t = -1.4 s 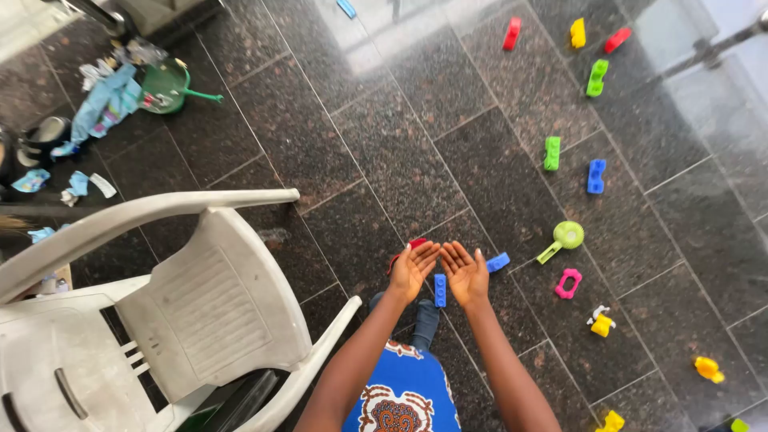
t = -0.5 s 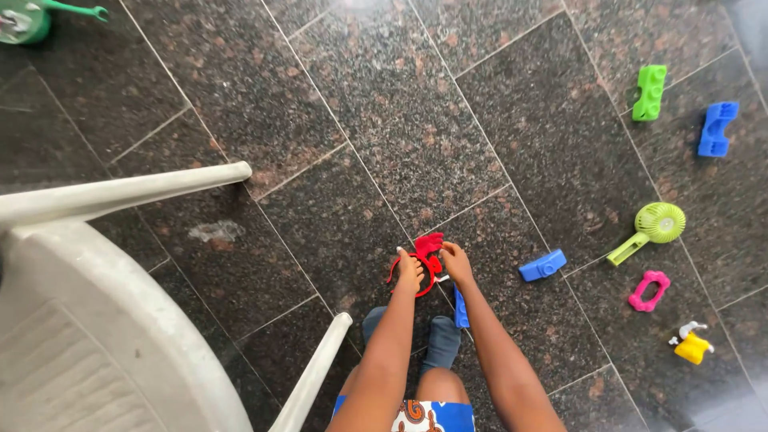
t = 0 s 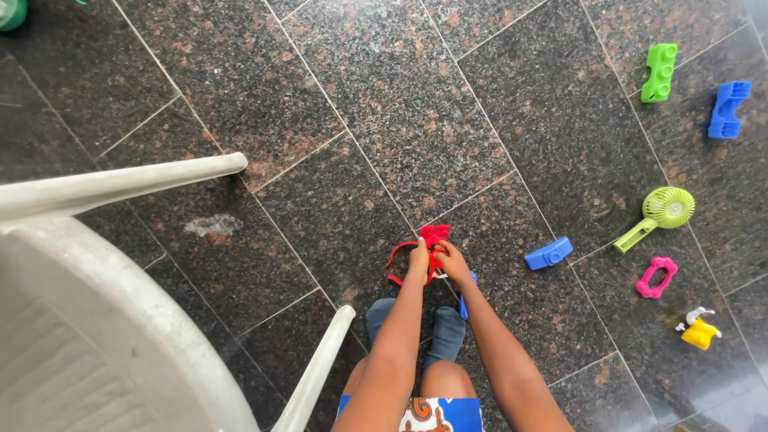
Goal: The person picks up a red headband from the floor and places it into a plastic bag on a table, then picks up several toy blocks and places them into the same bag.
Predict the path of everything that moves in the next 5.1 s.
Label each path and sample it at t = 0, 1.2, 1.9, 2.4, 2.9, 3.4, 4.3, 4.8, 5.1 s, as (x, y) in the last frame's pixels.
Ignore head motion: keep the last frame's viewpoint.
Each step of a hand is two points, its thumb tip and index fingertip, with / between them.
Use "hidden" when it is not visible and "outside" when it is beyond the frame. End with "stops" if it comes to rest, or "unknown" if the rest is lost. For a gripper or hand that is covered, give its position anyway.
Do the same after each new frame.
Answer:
red headband with sequined ornament: (425, 252) outside outside outside outside outside outside outside outside
left hand: (421, 234)/(433, 247) (483, 422)/(475, 417) outside outside outside outside outside outside outside
right hand: (436, 253)/(439, 239) (483, 422)/(472, 418) outside outside outside outside outside outside outside

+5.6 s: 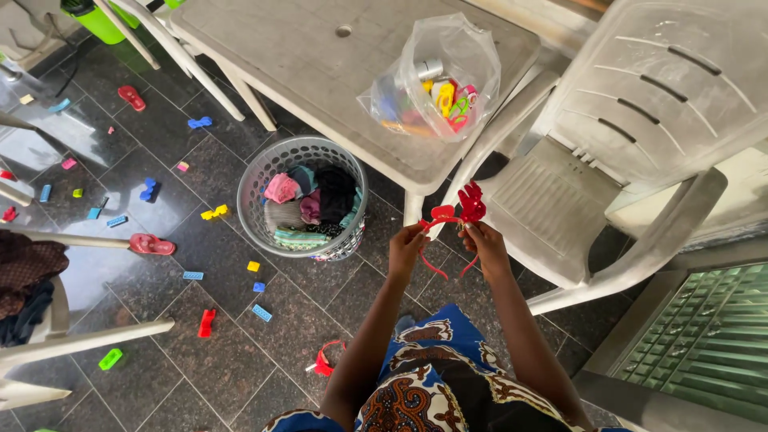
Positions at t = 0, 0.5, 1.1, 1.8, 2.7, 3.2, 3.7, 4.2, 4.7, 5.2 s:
red headband with sequined ornament: (455, 217) (480, 125) (481, 61) (451, 51) (431, 78) (429, 82) (431, 85) (420, 75) stops
left hand: (422, 232)/(424, 226) (453, 151)/(444, 138) (455, 93)/(453, 74) (442, 51)/(438, 45) (444, 77)/(442, 73) (423, 67)/(428, 77) (421, 71)/(430, 81) (418, 70)/(435, 68) (437, 74)/(459, 75) (487, 116)/(509, 134)
right hand: (469, 224)/(462, 228) (493, 136)/(486, 138) (491, 80)/(487, 81) (469, 61)/(460, 56) (448, 70)/(441, 72) (444, 84)/(443, 78) (446, 83)/(437, 81) (463, 49)/(449, 53) (494, 75)/(476, 71) (532, 158)/(519, 143)

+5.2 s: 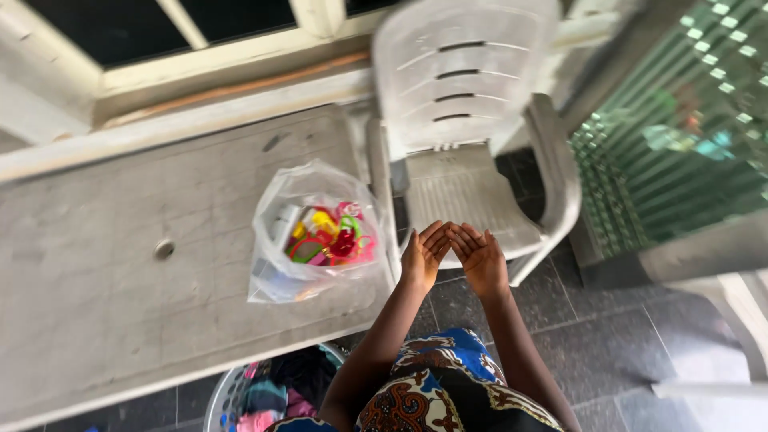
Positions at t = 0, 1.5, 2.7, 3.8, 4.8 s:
left hand: (411, 228)/(440, 222) outside outside outside outside
right hand: (489, 230)/(462, 225) outside outside outside outside

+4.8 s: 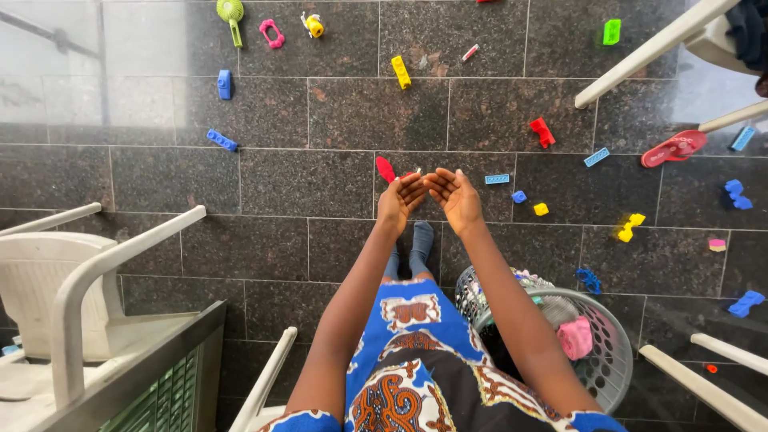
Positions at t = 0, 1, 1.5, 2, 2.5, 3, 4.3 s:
red headband with bunny ears: (390, 173) (390, 173) (430, 180) (446, 192) (438, 198) (431, 211) (432, 253)
left hand: (395, 178)/(417, 175) (413, 159)/(416, 162) (423, 162)/(417, 164) (436, 170)/(438, 170) (422, 191)/(427, 181) (398, 207)/(414, 212) (403, 285)/(405, 274)
right hand: (461, 170)/(438, 171) (453, 154)/(447, 156) (449, 171)/(454, 167) (459, 181)/(461, 173) (441, 204)/(443, 180) (413, 231)/(409, 222) (419, 216)/(416, 212)

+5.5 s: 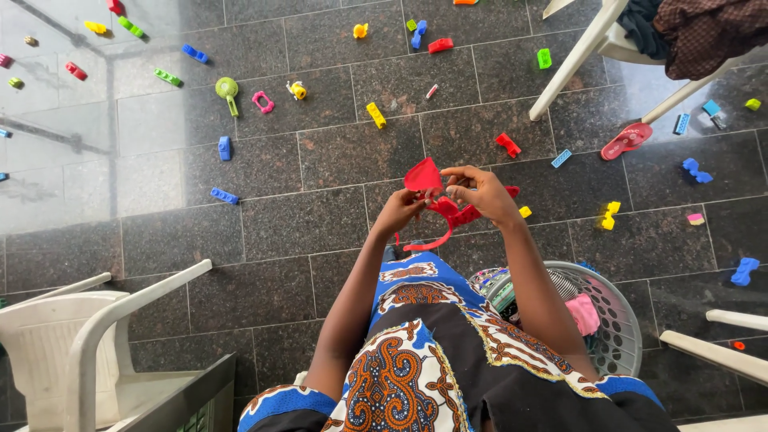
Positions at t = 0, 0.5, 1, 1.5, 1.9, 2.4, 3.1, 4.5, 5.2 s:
red headband with bunny ears: (444, 209) (451, 213) (472, 220) (502, 244) (545, 289) (541, 402) outside outside outside
left hand: (428, 201)/(429, 200) (439, 209)/(436, 203) (460, 212)/(466, 195) (497, 216)/(497, 224) (532, 266)/(534, 267) (504, 402)/(519, 412) (550, 386)/(553, 402) outside outside
right hand: (448, 190)/(444, 174) (451, 189)/(451, 173) (475, 195)/(472, 185) (533, 225)/(541, 212) (572, 313)/(601, 319) (567, 404)/(582, 392) outside outside outside

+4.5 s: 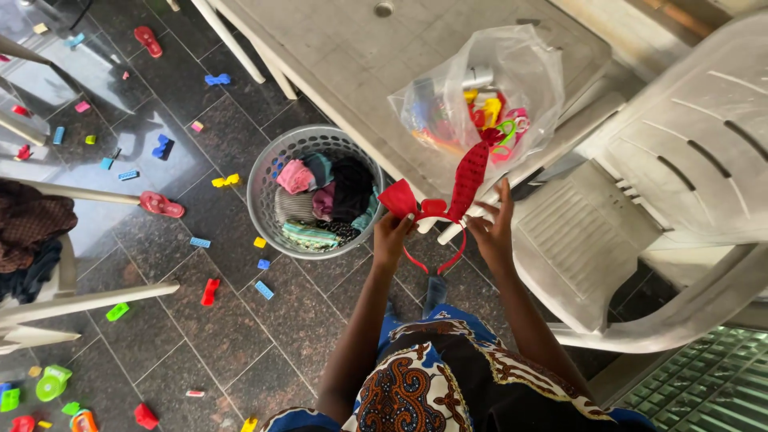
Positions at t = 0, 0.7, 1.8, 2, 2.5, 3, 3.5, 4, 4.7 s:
red headband with bunny ears: (434, 210) (505, 176) (572, 84) (562, 71) (516, 92) (495, 108) (500, 108) (496, 110) (491, 106)
left hand: (410, 214)/(413, 211) (479, 181)/(481, 180) (503, 111)/(507, 106) (514, 93)/(508, 82) (490, 83)/(487, 92) (484, 99)/(481, 107) (488, 105)/(491, 115) (478, 116)/(493, 116) (386, 174)/(398, 149)
right hand: (467, 217)/(504, 182) (539, 178)/(544, 151) (599, 94)/(619, 76) (586, 80)/(604, 62) (532, 101)/(540, 94) (505, 114)/(513, 109) (500, 124)/(507, 101) (506, 114)/(502, 102) (440, 116)/(417, 125)

